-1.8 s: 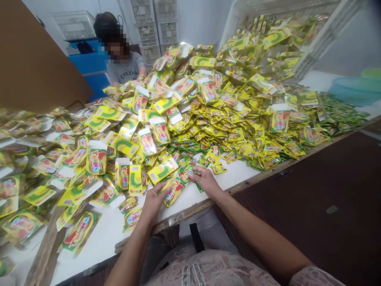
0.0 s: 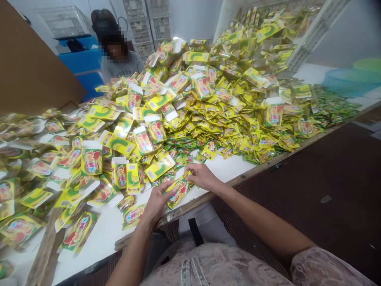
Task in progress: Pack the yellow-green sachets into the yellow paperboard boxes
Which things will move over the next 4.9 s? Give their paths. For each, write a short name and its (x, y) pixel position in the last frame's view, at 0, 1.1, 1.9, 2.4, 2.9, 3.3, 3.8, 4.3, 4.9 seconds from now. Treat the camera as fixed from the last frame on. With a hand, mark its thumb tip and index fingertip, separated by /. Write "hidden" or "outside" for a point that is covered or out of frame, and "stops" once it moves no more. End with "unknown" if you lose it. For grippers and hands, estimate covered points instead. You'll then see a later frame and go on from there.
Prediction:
yellow paperboard box: (160, 168) (160, 168) (167, 172) (173, 191) (176, 190) (171, 194) (168, 198) (169, 199) (172, 193)
green sachet: (200, 181) (200, 181) (200, 181) (200, 181) (200, 179) (195, 175) (180, 184) (181, 185) hidden
yellow sachet: (210, 150) (211, 149) (190, 161) (181, 175) hidden hidden hidden hidden hidden
right hand: (187, 179)/(186, 177) (206, 150)/(207, 144) (189, 162)/(191, 158) (181, 175)/(179, 171) (201, 173)/(206, 173) (196, 173)/(198, 168) (180, 177)/(183, 179) (178, 183)/(180, 181) (179, 175)/(184, 177)

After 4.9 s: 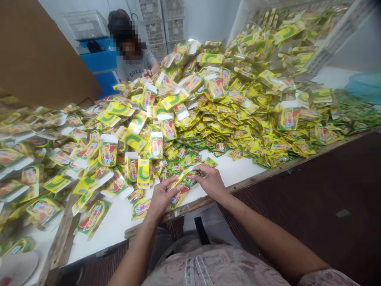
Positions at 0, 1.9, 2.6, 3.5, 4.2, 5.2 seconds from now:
yellow paperboard box: (141, 208) (141, 208) (150, 205) (173, 194) (172, 189) (173, 188)
green sachet: hidden hidden (202, 169) (184, 183) hidden hidden
yellow sachet: hidden hidden hidden hidden (196, 170) (183, 175)
right hand: (188, 173)/(192, 175) (195, 140)/(188, 135) (203, 172)/(203, 163) (181, 184)/(189, 185) (195, 169)/(202, 171) (181, 179)/(186, 181)

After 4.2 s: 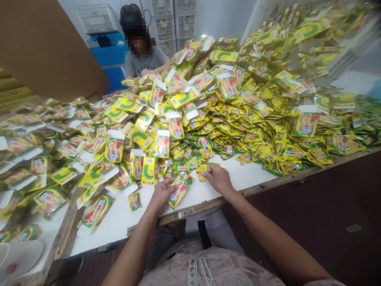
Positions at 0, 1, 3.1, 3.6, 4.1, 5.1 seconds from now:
yellow paperboard box: (149, 171) (149, 171) (149, 171) (149, 171) (149, 173) (179, 193)
yellow sachet: (202, 172) (189, 176) hidden hidden hidden hidden
yellow sachet: hidden hidden (209, 155) (218, 167) (210, 176) (194, 175)
right hand: (201, 170)/(208, 174) (187, 180)/(192, 183) (206, 153)/(211, 154) (214, 167)/(215, 168) (207, 173)/(209, 177) (189, 173)/(189, 173)

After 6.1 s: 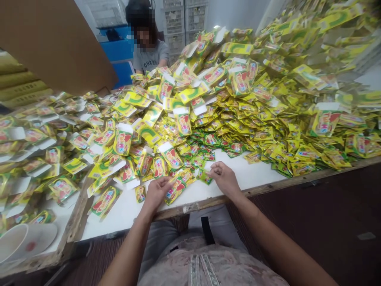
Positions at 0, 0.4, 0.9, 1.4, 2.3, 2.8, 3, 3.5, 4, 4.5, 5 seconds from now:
yellow paperboard box: (176, 188) (180, 190) (181, 186) (180, 191) (186, 185) (174, 193) (137, 177) hidden hidden hidden hidden
yellow paperboard box: (171, 156) (171, 156) (171, 156) (171, 156) (171, 156) (171, 156) (171, 156) (171, 156) (170, 151) (168, 167) (168, 184)
green sachet: (205, 176) (194, 177) (190, 173) hidden hidden hidden hidden hidden hidden hidden hidden
green sachet: hidden hidden hidden hidden hidden hidden hidden hidden hidden (202, 162) (182, 170)
left hand: (177, 183)/(174, 181) (180, 182)/(180, 179) (179, 180)/(180, 178) (180, 180)/(181, 179) (187, 186)/(184, 178) (181, 189)/(177, 180) (137, 166)/(135, 166) (138, 155)/(134, 153) (178, 153)/(161, 143) (173, 171)/(169, 162) (174, 181)/(172, 175)
right hand: (205, 171)/(210, 170) (191, 174)/(190, 173) (191, 173)/(193, 167) (185, 183)/(185, 168) (191, 181)/(191, 160) (183, 177)/(185, 160) unknown

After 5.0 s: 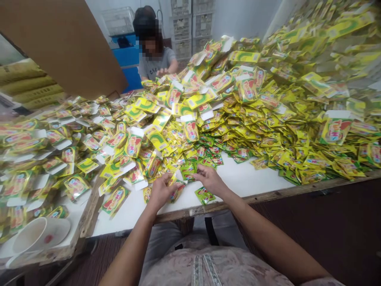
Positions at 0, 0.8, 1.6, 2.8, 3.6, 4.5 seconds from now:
yellow paperboard box: (176, 187) (170, 193) (157, 197) (165, 204) (176, 204) hidden
green sachet: (189, 173) (183, 182) hidden hidden hidden hidden
left hand: (182, 184)/(179, 178) (173, 190)/(173, 183) (159, 189)/(157, 186) (169, 196)/(171, 190) (181, 197)/(180, 190) (119, 170)/(116, 174)
right hand: (192, 174)/(200, 178) (185, 179)/(183, 178) (172, 167)/(174, 165) (176, 188)/(173, 188) (187, 190)/(181, 188) (203, 193)/(207, 185)

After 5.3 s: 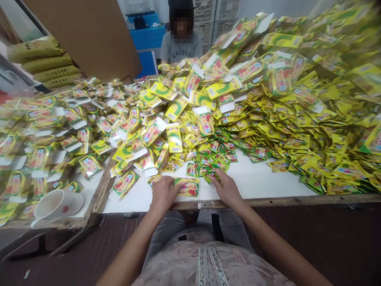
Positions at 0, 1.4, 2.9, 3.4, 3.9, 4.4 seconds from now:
yellow paperboard box: (187, 188) (193, 183) (189, 186) (194, 189) (200, 190) (197, 193)
yellow sachet: hidden hidden (203, 143) (205, 174) (208, 175) hidden
left hand: (182, 179)/(175, 186) (190, 184)/(187, 181) (193, 179)/(188, 168) (198, 182)/(196, 174) (202, 188)/(202, 182) (202, 188)/(203, 181)
right hand: (211, 175)/(209, 174) (205, 171)/(209, 174) (204, 147)/(200, 145) (208, 170)/(203, 172) (206, 177)/(207, 170) (205, 182)/(205, 170)

